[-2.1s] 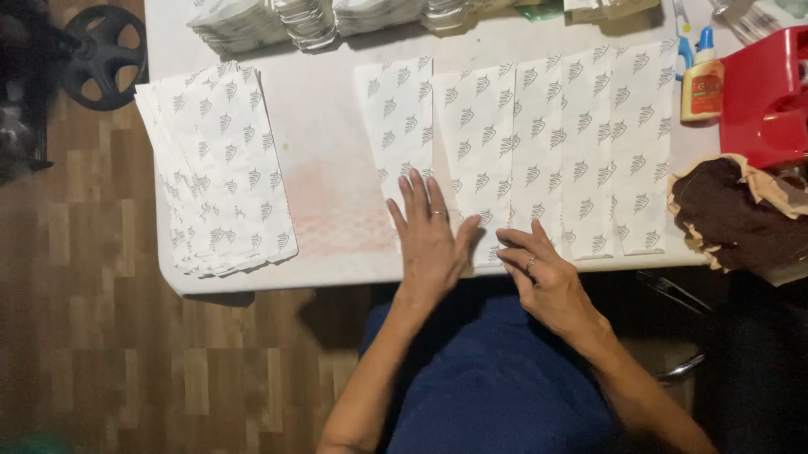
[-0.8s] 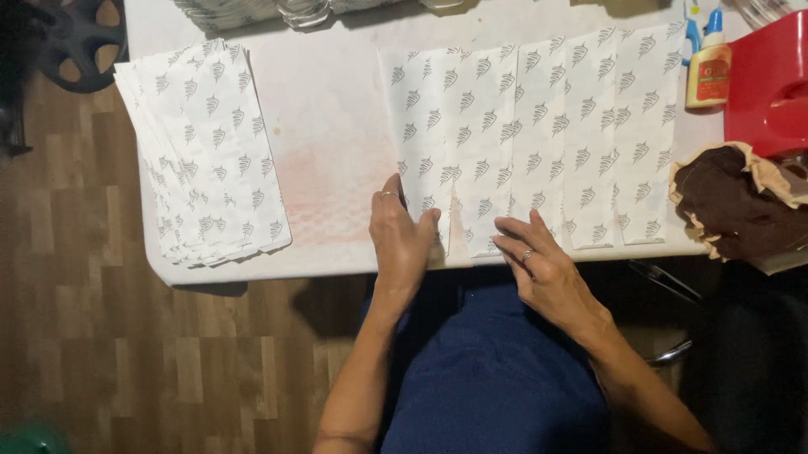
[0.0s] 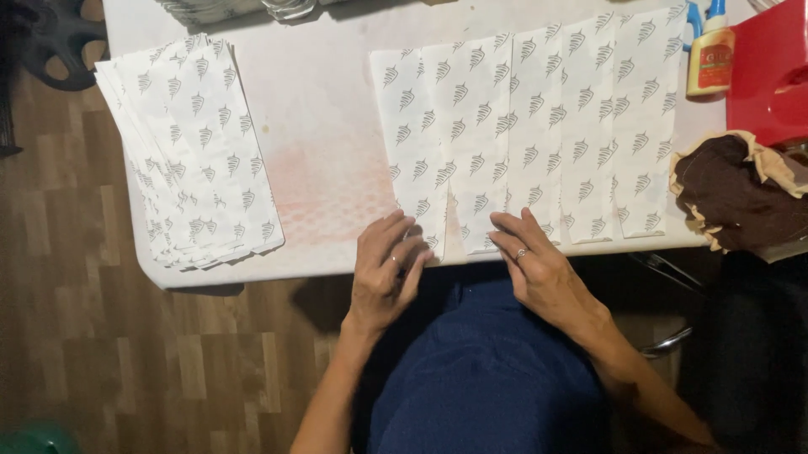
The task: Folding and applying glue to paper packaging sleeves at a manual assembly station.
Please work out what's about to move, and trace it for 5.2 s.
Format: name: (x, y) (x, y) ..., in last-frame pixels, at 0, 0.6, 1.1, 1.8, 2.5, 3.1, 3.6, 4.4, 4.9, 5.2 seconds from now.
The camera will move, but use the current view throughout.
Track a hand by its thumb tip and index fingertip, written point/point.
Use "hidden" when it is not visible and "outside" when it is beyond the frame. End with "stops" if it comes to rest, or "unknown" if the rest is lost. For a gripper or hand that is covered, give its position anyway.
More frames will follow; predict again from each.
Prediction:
white printed paper sleeve: (414, 151) (406, 153) (403, 150) (402, 155) (399, 163) stops
white printed paper sleeve: hidden hidden hidden hidden (215, 140) (301, 134) (304, 152) (354, 145) (363, 171) (363, 170)
left hand: (433, 251)/(423, 238) (443, 260)/(436, 248) (432, 257)/(428, 250) (421, 250)/(423, 245) (243, 219)/(240, 208) (361, 209)/(359, 204) (267, 177)/(240, 145) (251, 157)/(233, 133) (352, 233)/(344, 221) (383, 277)/(372, 265)
right hand: (501, 248)/(489, 234) (445, 265)/(439, 249) (443, 258)/(448, 254) (444, 253)/(446, 249) (444, 251)/(443, 247) (443, 253)/(443, 250) (362, 234)/(349, 225) (389, 227)/(371, 190) (373, 305)/(371, 245) (390, 270)/(385, 254)

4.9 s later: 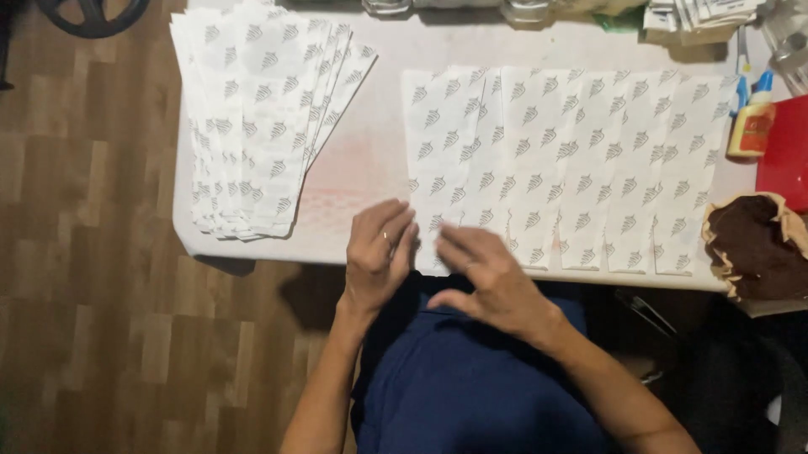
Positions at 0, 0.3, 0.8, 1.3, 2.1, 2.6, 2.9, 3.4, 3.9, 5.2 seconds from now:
white printed paper sleeve: hidden hidden hidden hidden hidden hidden (279, 119) (301, 112) (369, 134) (393, 153)
left hand: (419, 226)/(413, 213) (441, 273)/(432, 260) (444, 261)/(439, 245) (434, 261)/(435, 254) (436, 256)/(430, 255) (422, 253)/(428, 253) (303, 190)/(277, 170) (323, 170)/(304, 182) (372, 205)/(370, 202) (268, 146)/(238, 136)
right hand: (428, 300)/(436, 240) (451, 267)/(452, 250) (439, 264)/(447, 248) (441, 266)/(444, 259) (444, 258)/(452, 258) (452, 258)/(452, 254) (451, 260)/(451, 256) (452, 259)/(452, 255) (450, 261)/(448, 251) (385, 227)/(369, 217)

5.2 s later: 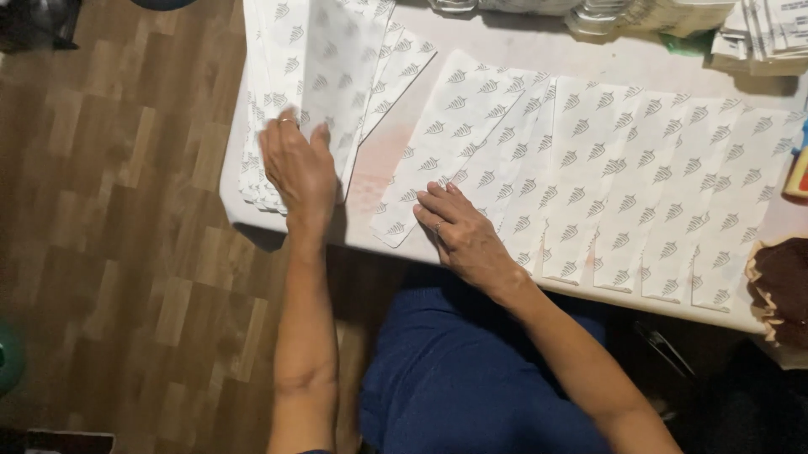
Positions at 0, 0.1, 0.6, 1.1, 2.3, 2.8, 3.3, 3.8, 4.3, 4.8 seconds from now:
white printed paper sleeve: (336, 95) (346, 107) (352, 130) (352, 130) (352, 130) (352, 130) (352, 130) (352, 130) (352, 130) (336, 92)
left hand: (322, 128)/(296, 114) (346, 148)/(323, 134) (421, 220)/(416, 187) (439, 229)/(422, 199) (421, 245)/(414, 242) (411, 240)/(412, 236) (430, 247)/(420, 240) (404, 239)/(414, 230) (394, 220)/(390, 205) (331, 158)/(325, 156)
right hand: (424, 220)/(410, 209) (425, 221)/(412, 213) (474, 263)/(470, 237) (468, 260)/(468, 238) (434, 253)/(439, 252) (445, 253)/(442, 253) (431, 250)/(436, 242) (436, 254)/(435, 243) (422, 261)/(416, 234) (425, 262)/(419, 235)

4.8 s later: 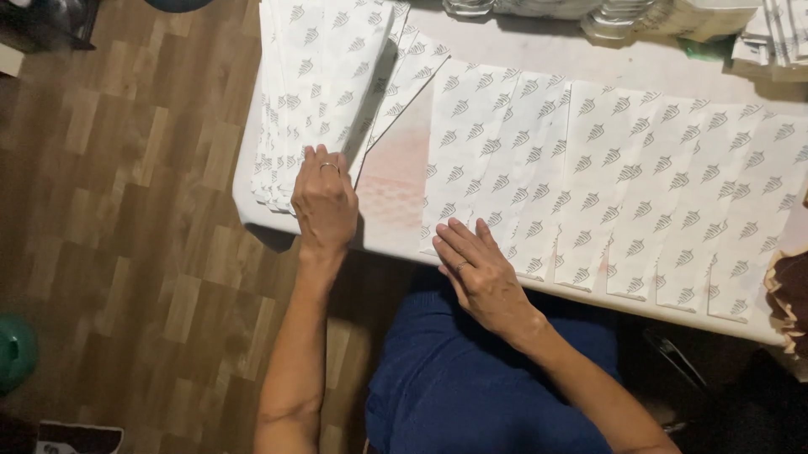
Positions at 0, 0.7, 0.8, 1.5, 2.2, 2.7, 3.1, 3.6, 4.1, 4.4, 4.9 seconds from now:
white printed paper sleeve: (350, 95) (419, 144) (421, 145) (420, 154) stops
white printed paper sleeve: hidden (345, 108) (345, 108) (345, 108) (345, 108) (345, 108) (332, 87) (304, 71) (372, 118) (378, 136) (368, 139)
left hand: (343, 160)/(338, 158) (419, 209)/(418, 182) (424, 209)/(422, 181) (389, 255)/(391, 238) (386, 239)/(376, 238) (368, 228)/(369, 227) (350, 161)/(298, 113) (310, 138)/(289, 137) (360, 188)/(355, 170) (373, 210)/(363, 189) (335, 240)/(336, 220)
right hand: (436, 266)/(431, 238) (435, 268)/(430, 238) (434, 269)/(430, 239) (391, 254)/(397, 243) (398, 248)/(404, 248) (402, 251)/(406, 250) (403, 251)/(407, 250) (404, 251)/(408, 250) (403, 251)/(407, 250) (401, 250)/(400, 237) (367, 246)/(359, 234)

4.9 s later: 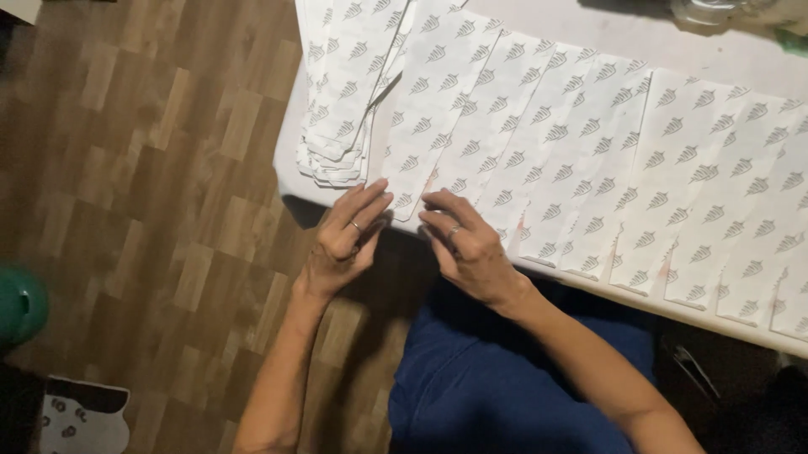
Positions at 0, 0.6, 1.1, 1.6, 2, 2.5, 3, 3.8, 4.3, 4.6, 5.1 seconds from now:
left hand: (389, 219)/(395, 198) (384, 220)/(387, 209) (383, 207)/(383, 203) (382, 207)/(387, 200) (420, 220)/(435, 217) (644, 292)/(657, 286) outside (789, 327)/outside (784, 339)/outside stops
right hand: (424, 228)/(418, 215) (396, 223)/(402, 217) (402, 217)/(408, 219) (413, 216)/(413, 216) (544, 223)/(537, 214) outside outside outside outside outside outside

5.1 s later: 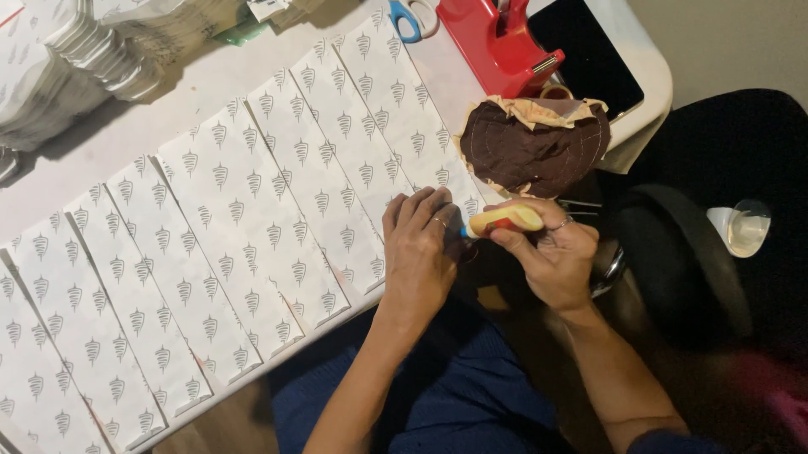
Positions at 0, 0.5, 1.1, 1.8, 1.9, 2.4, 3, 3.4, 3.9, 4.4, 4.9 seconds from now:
yellow glue bottle with blue tip: (505, 222) (554, 200) (506, 222) (553, 192) (560, 197) (468, 245) (486, 238) (447, 249) (446, 250) (377, 289) (409, 270)
left hand: (464, 241)/(455, 208) (472, 231)/(453, 208) (444, 224)/(452, 206) (442, 221)/(455, 207) (450, 237)/(431, 215) (409, 273)/(408, 249) (414, 254)/(408, 245) (390, 258)/(406, 246) (365, 277)/(365, 276) (370, 296)/(363, 273) (361, 281)/(362, 274)
right hand: (490, 228)/(506, 204) (557, 200)/(573, 191) (494, 227)/(512, 200) (555, 191)/(570, 183) (566, 194)/(578, 189) (463, 247)/(475, 223) (478, 236)/(488, 215) (438, 255)/(448, 230) (435, 254)/(446, 232) (374, 294)/(379, 267) (400, 274)/(408, 247)

